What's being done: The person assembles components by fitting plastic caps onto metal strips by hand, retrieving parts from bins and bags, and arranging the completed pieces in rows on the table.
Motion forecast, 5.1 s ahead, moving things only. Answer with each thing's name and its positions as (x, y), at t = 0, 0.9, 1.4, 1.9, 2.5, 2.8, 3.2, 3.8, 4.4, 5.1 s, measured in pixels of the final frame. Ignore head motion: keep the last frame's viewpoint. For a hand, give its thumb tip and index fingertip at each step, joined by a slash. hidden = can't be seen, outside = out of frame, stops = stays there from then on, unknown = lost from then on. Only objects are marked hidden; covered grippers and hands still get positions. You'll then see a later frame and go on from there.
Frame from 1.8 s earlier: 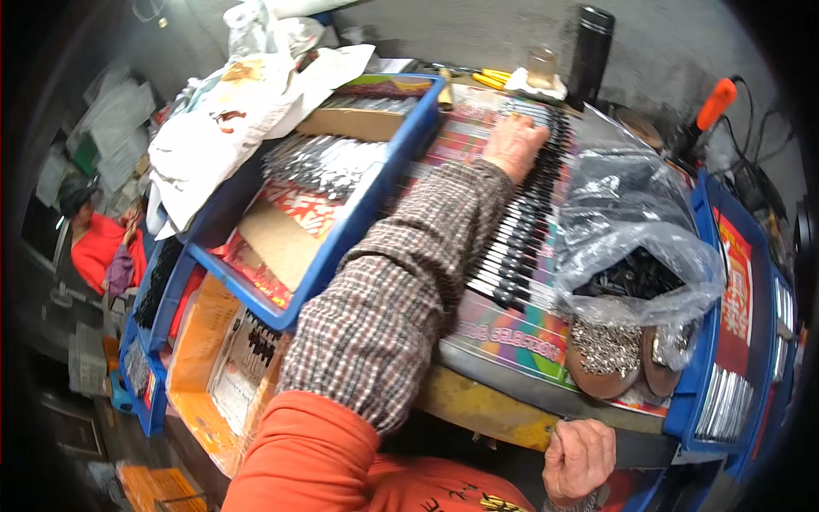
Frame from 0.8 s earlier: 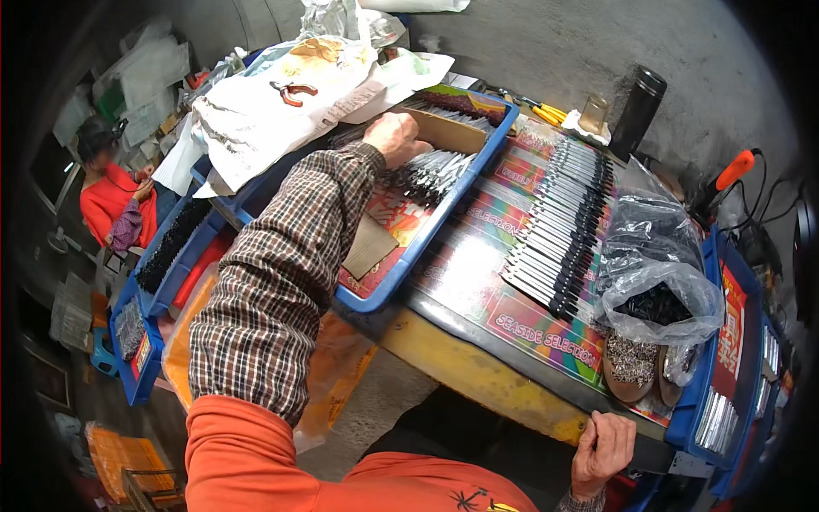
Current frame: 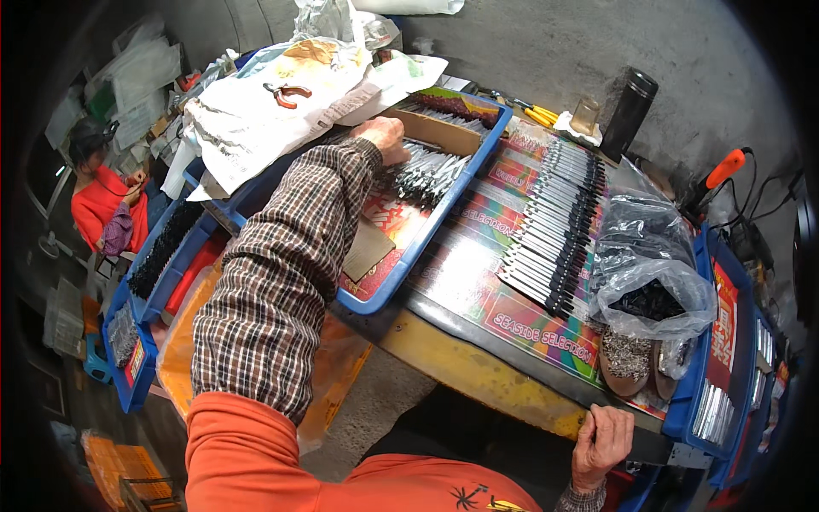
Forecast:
bunch of silver metal strips: hidden hidden hidden (403, 126) (388, 237) (394, 244) (393, 232) stops
left hand: (407, 158)/(388, 142) (393, 161)/(386, 145) (388, 146)/(387, 138) (381, 143)/(379, 126) (364, 247)/(364, 226) (377, 270)/(374, 232) (392, 157)/(393, 147) (421, 120)/(426, 113) (420, 119)/(427, 110) (420, 121)/(428, 102)

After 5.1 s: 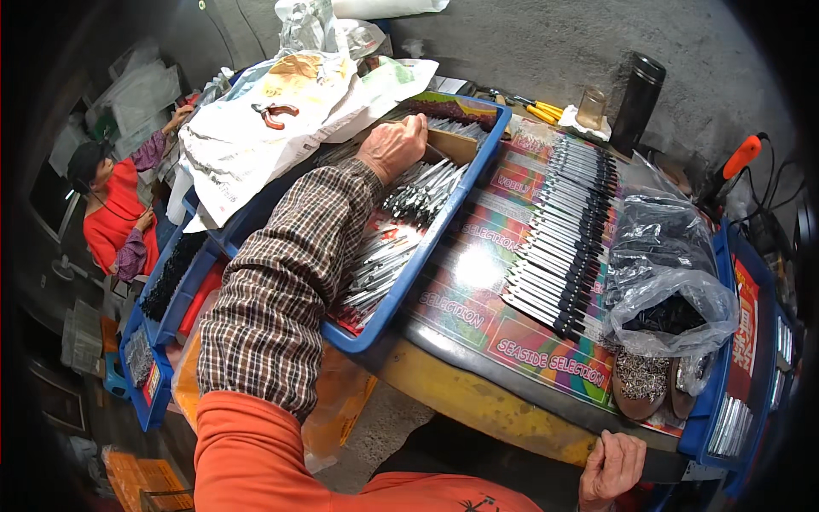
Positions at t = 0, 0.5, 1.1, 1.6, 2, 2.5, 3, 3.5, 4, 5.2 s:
flat silver metal strip: hidden hidden (498, 144) (576, 347) (581, 382) (596, 400) (585, 439) (574, 471) (562, 479) (565, 471)
flat silver metal strip: hidden hidden hidden hidden hidden hidden (734, 408) (611, 480) (570, 481) (568, 474)
left hand: (408, 134)/(416, 113) (415, 138)/(419, 124) (469, 164)/(493, 133) (548, 351)/(560, 348) (563, 386)/(582, 382) (589, 400)/(604, 398) (587, 436)/(601, 420) (579, 468)/(583, 459) (568, 472)/(572, 465) (572, 467)/(574, 466)
right hand: (601, 439)/(607, 431) (601, 444)/(608, 437) (613, 432)/(624, 420) (728, 409)/(730, 405) (733, 385)/(734, 373) (734, 380)/(738, 370) (730, 414)/(732, 411) (597, 481)/(606, 478) (560, 480)/(581, 451) (555, 475)/(579, 440)

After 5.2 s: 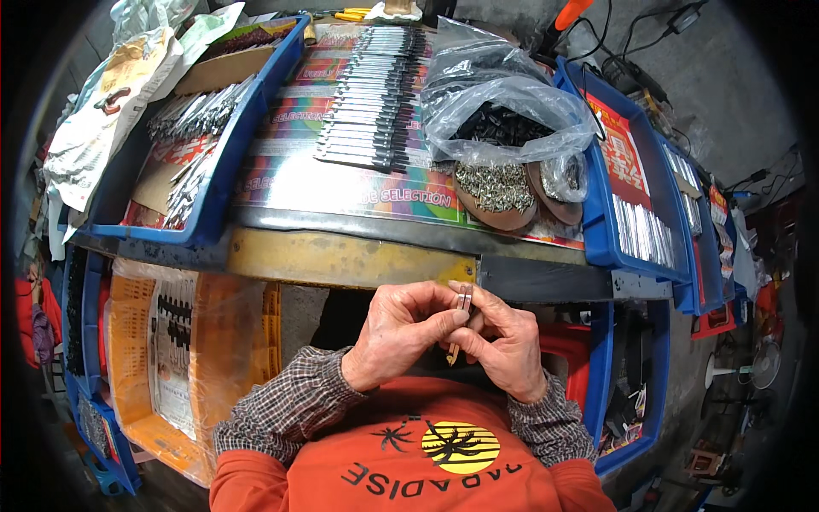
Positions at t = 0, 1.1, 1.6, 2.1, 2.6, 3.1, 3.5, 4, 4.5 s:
flat silver metal strip: (456, 323) (446, 283) (414, 260) (412, 260) (408, 261) (413, 270) (435, 310) (448, 327) (455, 342)
flat silver metal strip: (462, 325) (450, 288) (417, 266) (414, 265) (411, 267) (416, 275) (438, 315) (452, 332) (459, 348)
black plastic cap: hidden hidden hidden hidden hidden (499, 180) (483, 298) (474, 320) (469, 341)
left hand: (459, 313)/(464, 314) (447, 292)/(449, 277) (408, 274)/(412, 257) (407, 273)/(409, 257) (406, 273)/(409, 256) (409, 287)/(411, 272) (431, 322)/(434, 306) (444, 337)/(451, 321) (449, 349)/(456, 339)
right hand: (449, 332)/(453, 282) (490, 247)/(487, 240) (489, 136)/(481, 127) (496, 141)/(487, 133) (501, 135)/(501, 133) (491, 193)/(495, 175) (484, 306)/(478, 288) (483, 323)/(476, 304) (477, 338)/(468, 325)

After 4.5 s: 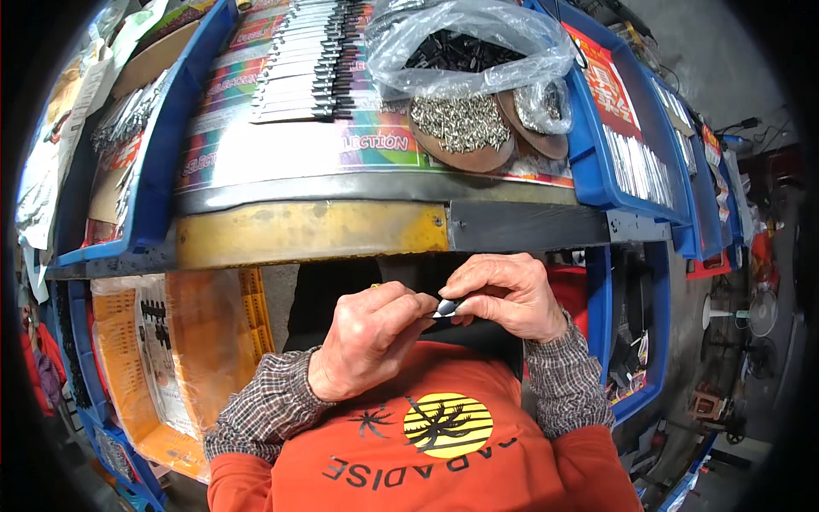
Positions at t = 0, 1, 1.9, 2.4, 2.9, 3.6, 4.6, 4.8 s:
flat silver metal strip: (431, 310) (419, 331) hidden hidden hidden hidden hidden hidden
flat silver metal strip: (436, 316) (422, 336) hidden hidden hidden hidden hidden hidden
black plastic cap: (448, 307) (432, 329) (430, 337) (430, 338) (432, 326) (424, 275) (417, 281) (414, 287)
left hand: (425, 318)/(431, 306) (416, 339)/(420, 326) (417, 344)/(418, 331) (416, 346)/(415, 334) (417, 335)/(419, 323) (400, 291)/(403, 274) (394, 298)/(393, 280) (394, 303)/(390, 287)
right hand: (457, 302)/(445, 287) (432, 337)/(429, 319) (433, 344)/(429, 328) (431, 343)/(429, 327) (433, 333)/(430, 317) (504, 181)/(509, 155) (488, 171)/(491, 162) (489, 175)/(490, 165)

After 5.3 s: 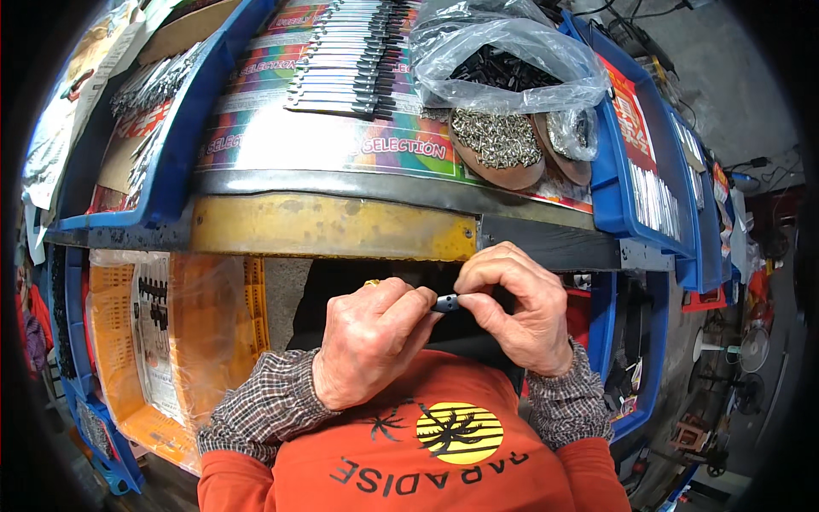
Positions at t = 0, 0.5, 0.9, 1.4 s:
left hand: (426, 314)/(426, 300) (430, 319)/(429, 308) (422, 320)/(429, 304) (434, 316)/(443, 292)
right hand: (464, 293)/(471, 283) (454, 303)/(461, 294) (452, 315)/(455, 297) (464, 298)/(464, 285)

